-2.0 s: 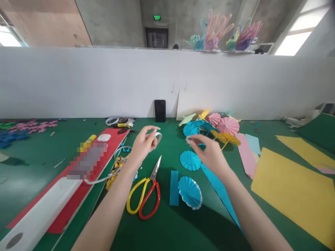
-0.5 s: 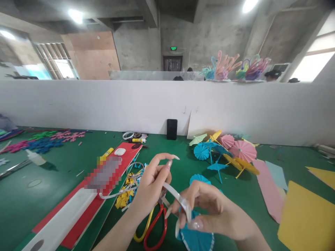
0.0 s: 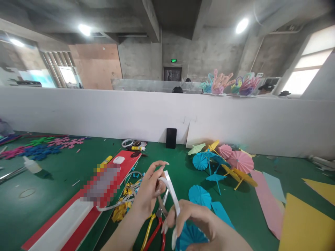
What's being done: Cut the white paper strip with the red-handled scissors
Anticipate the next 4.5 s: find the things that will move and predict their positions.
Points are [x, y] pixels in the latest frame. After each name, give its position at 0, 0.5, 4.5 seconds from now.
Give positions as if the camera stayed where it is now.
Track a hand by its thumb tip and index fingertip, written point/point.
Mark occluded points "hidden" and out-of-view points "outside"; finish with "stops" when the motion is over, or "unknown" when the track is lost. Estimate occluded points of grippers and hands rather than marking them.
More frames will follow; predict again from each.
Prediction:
roll of white paper tape strip: [170, 193] [182, 182] [194, 159]
left hand: [165, 164]/[166, 164] [172, 171]/[180, 168] unknown
right hand: outside/[176, 242] [187, 195]/[188, 168] [197, 167]/[203, 149]

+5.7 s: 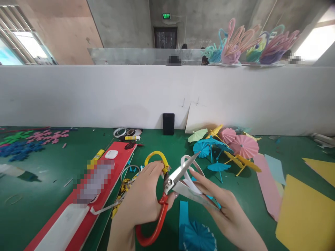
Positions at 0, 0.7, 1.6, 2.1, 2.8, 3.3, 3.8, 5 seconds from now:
scissors with red and yellow handles: [165, 192] [167, 193] [168, 192] [168, 193] [167, 194] [153, 196] [159, 197] [160, 200]
roll of white paper tape strip: [191, 174] [186, 176] [186, 180] [187, 181] [191, 178] [195, 179] [190, 181] [189, 185]
left hand: [168, 190]/[168, 170] [171, 192]/[169, 179] [170, 193]/[170, 180] [170, 191]/[167, 187] [167, 193]/[161, 196] [160, 195]/[152, 194] [163, 198]/[156, 194] [163, 203]/[156, 199]
right hand: [198, 196]/[190, 171] [198, 199]/[186, 178] [198, 201]/[188, 177] [194, 198]/[182, 181] [194, 197]/[184, 180] [202, 192]/[198, 162] [196, 194]/[192, 166] [193, 203]/[181, 180]

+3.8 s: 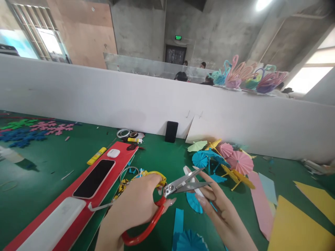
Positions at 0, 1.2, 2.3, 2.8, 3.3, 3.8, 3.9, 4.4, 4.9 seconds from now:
scissors with red and yellow handles: [164, 195] [165, 198] [155, 196] [160, 201] [162, 201] [162, 200] [161, 201] [158, 200] [158, 200]
roll of white paper tape strip: [194, 182] [194, 185] [201, 182] [198, 183] [196, 185] [196, 185] [196, 185] [202, 181] [204, 180]
left hand: [168, 196]/[161, 192] [167, 200]/[161, 197] [159, 201]/[149, 202] [164, 205]/[153, 208] [165, 205]/[153, 207] [165, 205]/[153, 209] [164, 205]/[152, 209] [164, 204]/[150, 207] [163, 203]/[151, 206]
right hand: [199, 194]/[196, 170] [197, 200]/[186, 181] [209, 195]/[204, 169] [203, 196]/[197, 171] [200, 200]/[194, 175] [201, 200]/[194, 173] [202, 199]/[196, 174] [210, 193]/[206, 168] [210, 193]/[206, 168]

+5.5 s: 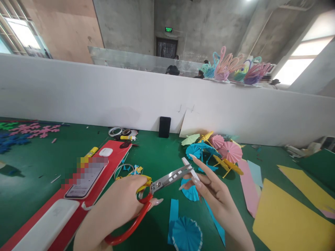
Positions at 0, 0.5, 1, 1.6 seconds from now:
right hand: [196, 178]/[192, 157] [192, 181]/[183, 164] stops

